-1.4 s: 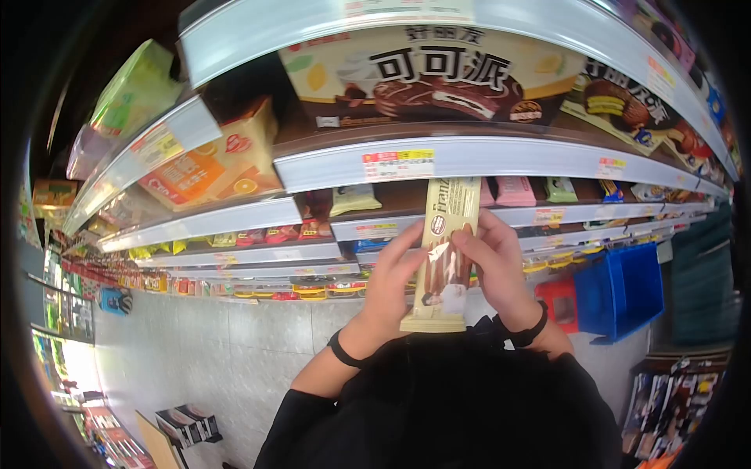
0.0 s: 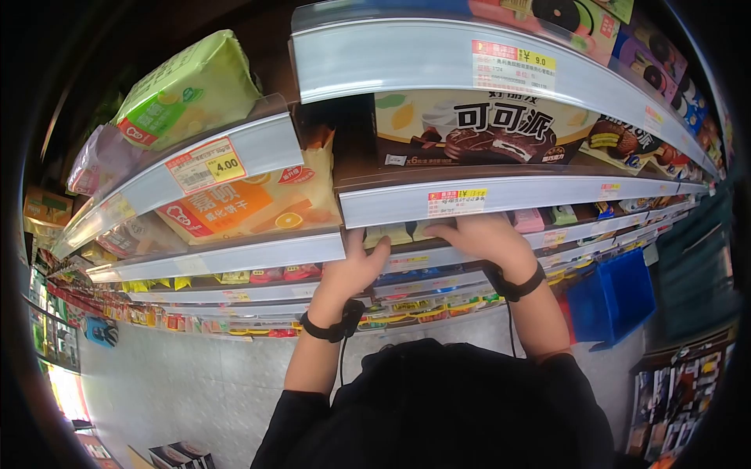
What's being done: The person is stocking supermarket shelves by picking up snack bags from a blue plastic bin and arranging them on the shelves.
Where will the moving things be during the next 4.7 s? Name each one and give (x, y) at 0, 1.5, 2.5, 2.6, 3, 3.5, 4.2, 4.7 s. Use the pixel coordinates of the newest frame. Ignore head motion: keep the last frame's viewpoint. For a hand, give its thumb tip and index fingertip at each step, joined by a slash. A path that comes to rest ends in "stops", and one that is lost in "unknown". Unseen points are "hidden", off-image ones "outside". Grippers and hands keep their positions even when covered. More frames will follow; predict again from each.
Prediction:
cream Franzzi cookie pack: (432, 229) (423, 209) stops
light green cookie pack: (563, 215) (563, 215) (563, 201) (560, 199) (564, 187) (565, 187) (570, 191) (578, 194)
left hand: (385, 243)/(368, 215) (486, 254)/(497, 214) (563, 221)/(566, 192) (564, 222)/(567, 192) (567, 222)/(571, 196) (567, 227)/(574, 201) (597, 237)/(608, 212) (604, 226)/(612, 211)
right hand: (429, 229)/(435, 201) (538, 215)/(535, 200) (602, 211)/(603, 194) (601, 214)/(602, 195) (604, 207)/(602, 201) (602, 209)/(601, 201) (640, 202)/(642, 196) (627, 201)/(628, 192)

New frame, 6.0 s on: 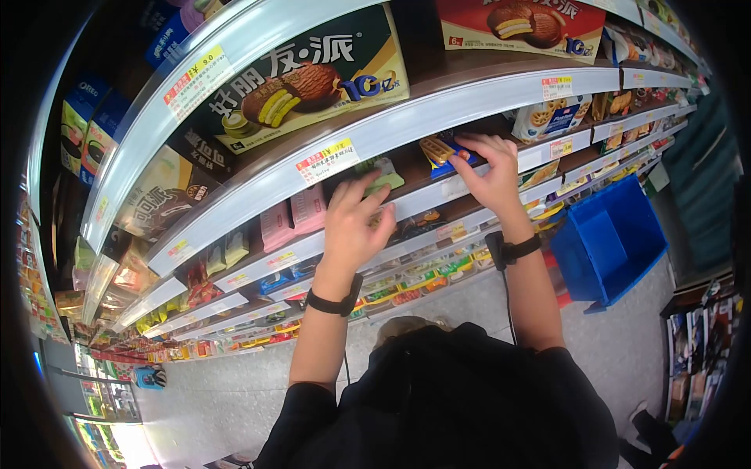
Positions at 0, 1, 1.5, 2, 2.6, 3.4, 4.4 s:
orange and brown snack bag: (407, 226) (407, 226) (407, 226) (407, 226) (407, 226) (407, 226) (382, 241)
left hand: (387, 206)/(387, 190) (392, 206)/(387, 195) (389, 214)/(388, 193) (383, 222)/(381, 190) (319, 223)/(298, 202) (376, 230)/(363, 219) (378, 237)/(368, 229)
right hand: (455, 159)/(460, 142) (458, 161)/(464, 144) (459, 162)/(465, 140) (459, 164)/(464, 143) (458, 165)/(461, 145) (471, 185)/(481, 169) (420, 231)/(426, 210)

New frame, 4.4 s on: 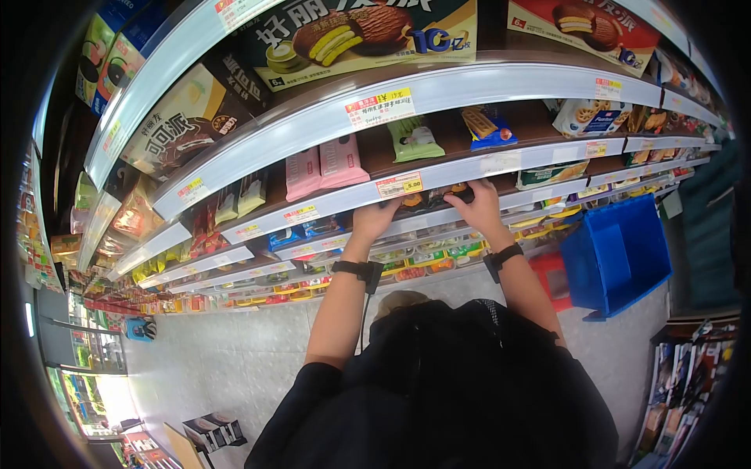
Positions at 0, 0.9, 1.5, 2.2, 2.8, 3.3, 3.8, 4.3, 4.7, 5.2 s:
orange and brown snack bag: (410, 200) (394, 213) (395, 221) (404, 207) (404, 207) (404, 207) (404, 207) (404, 207) (404, 207) hidden
orange and brown snack bag: (453, 192) (447, 192) (447, 192) (452, 192) (436, 224) (443, 207) (443, 199) (452, 205) (452, 205) hidden
blue chocolate cookie packet: (320, 226) (320, 226) (320, 226) (320, 226) (320, 226) (320, 226) (320, 226) (320, 226) (320, 226) (297, 237)
left hand: (403, 196)/(393, 188) (386, 213)/(379, 200) (393, 237)/(390, 227) (392, 221)/(385, 217) (434, 257)/(434, 224) (410, 226)/(401, 210) (393, 233)/(374, 198) (373, 282)/(367, 269) (313, 281)/(310, 273) (276, 283)/(277, 274)
right hand: (448, 197)/(458, 177) (439, 209)/(444, 202) (414, 231)/(418, 218) (447, 187)/(455, 174) (447, 261)/(458, 235) (447, 216)/(453, 196) (445, 194)/(452, 182) (458, 191)/(468, 186) (326, 254)/(321, 238) (304, 236)/(306, 220)

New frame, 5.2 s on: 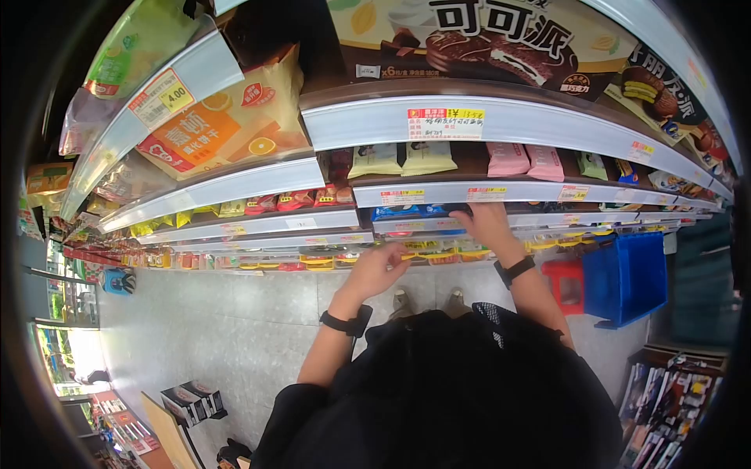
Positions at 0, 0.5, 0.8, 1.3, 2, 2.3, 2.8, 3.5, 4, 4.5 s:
blue chocolate cookie packet: (446, 211) (436, 258) (441, 260) (457, 205) (446, 207) stops
blue sandwich cookie packet: (397, 212) (397, 212) (397, 212) (397, 212) (398, 212) (391, 215) (408, 252) (399, 207) (397, 213) (397, 213)
left hand: (405, 263)/(404, 252) (427, 265)/(429, 248) (427, 267)/(430, 248) (422, 214)/(412, 218) (380, 223)/(367, 209) (377, 224)/(376, 217) (383, 266)/(385, 258) (382, 227)/(372, 208) (384, 226)/(374, 211) (368, 262)/(367, 251)
right hand: (453, 212)/(459, 193) (445, 277)/(449, 246) (464, 280)/(467, 248) (473, 210)/(477, 189) (416, 219)/(423, 202) (404, 216)/(410, 210) (425, 266)/(431, 256) (424, 212)/(428, 201) (453, 209)/(456, 194) (446, 242)/(451, 240)

